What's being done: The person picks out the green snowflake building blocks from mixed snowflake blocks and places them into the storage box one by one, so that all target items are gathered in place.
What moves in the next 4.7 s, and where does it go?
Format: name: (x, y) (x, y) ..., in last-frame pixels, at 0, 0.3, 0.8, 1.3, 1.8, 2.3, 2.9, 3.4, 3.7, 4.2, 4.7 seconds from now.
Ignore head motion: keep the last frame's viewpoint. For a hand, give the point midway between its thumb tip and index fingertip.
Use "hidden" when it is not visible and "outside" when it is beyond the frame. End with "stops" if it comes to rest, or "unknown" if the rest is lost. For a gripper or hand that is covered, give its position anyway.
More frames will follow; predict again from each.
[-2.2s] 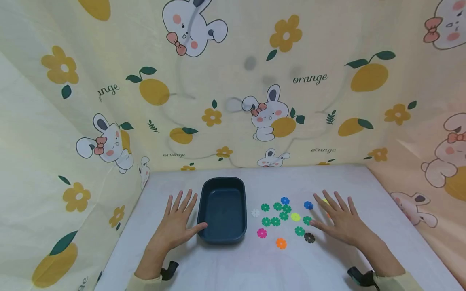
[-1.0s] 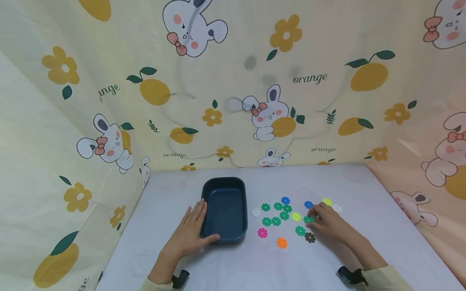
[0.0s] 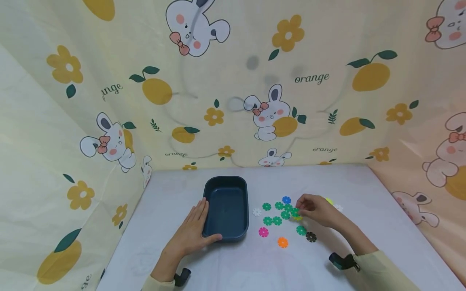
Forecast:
green snowflake block: (294, 212) (279, 206) (249, 204) (223, 213) (216, 218) stops
right hand: (301, 211) (285, 205) (256, 203) (230, 210) (222, 214) (220, 215) (233, 202) (270, 205) (289, 217) (304, 229) (301, 226)

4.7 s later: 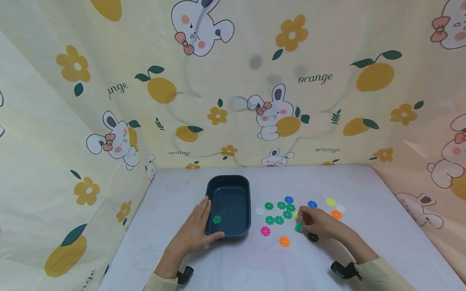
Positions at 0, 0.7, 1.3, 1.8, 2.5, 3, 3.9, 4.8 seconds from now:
green snowflake block: (299, 227) (264, 206) (234, 202) (222, 205) (218, 208) stops
right hand: (303, 226) (270, 205) (239, 199) (227, 202) (224, 205) (224, 204) (261, 197) (282, 219)

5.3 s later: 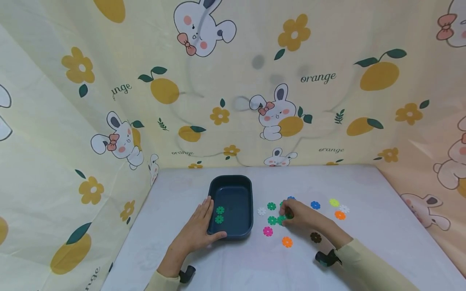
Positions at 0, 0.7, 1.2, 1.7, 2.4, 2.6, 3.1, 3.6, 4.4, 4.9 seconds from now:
green snowflake block: (281, 220) (267, 208) (241, 195) (227, 196) (224, 199) (222, 200) stops
right hand: (285, 219) (272, 205) (247, 193) (233, 194) (229, 196) (228, 197) (227, 196) (237, 188) (273, 210) (276, 220)

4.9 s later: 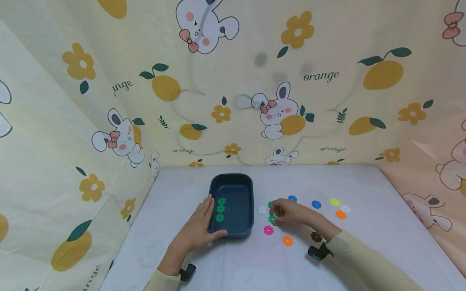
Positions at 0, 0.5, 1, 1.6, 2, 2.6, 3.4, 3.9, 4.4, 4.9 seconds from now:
green snowflake block: (272, 219) (273, 218) (270, 214) (257, 196) (242, 188) (230, 190) (225, 191) stops
right hand: (276, 219) (277, 218) (276, 211) (263, 194) (248, 186) (236, 188) (231, 189) (230, 190) (230, 190) (240, 180)

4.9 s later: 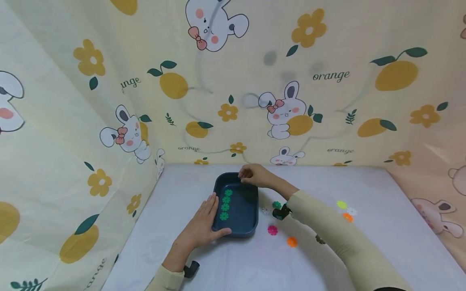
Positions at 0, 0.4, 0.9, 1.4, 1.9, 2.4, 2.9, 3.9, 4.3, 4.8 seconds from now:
green snowflake block: (277, 205) (277, 205) (277, 205) (277, 205) (277, 203) (264, 196) (242, 203) (234, 216) stops
right hand: (245, 179) (271, 184) (281, 201) (281, 205) (283, 200) (270, 194) (248, 200) (237, 212) (239, 208) (260, 197)

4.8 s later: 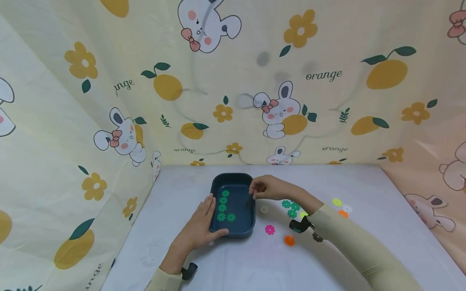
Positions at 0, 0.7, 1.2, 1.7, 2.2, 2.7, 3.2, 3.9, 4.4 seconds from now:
green snowflake block: (286, 204) (286, 204) (286, 203) (276, 200) (254, 195) (236, 201) (231, 206) stops
right hand: (257, 196) (288, 201) (290, 204) (282, 197) (259, 193) (241, 197) (235, 201) (235, 201) (246, 192)

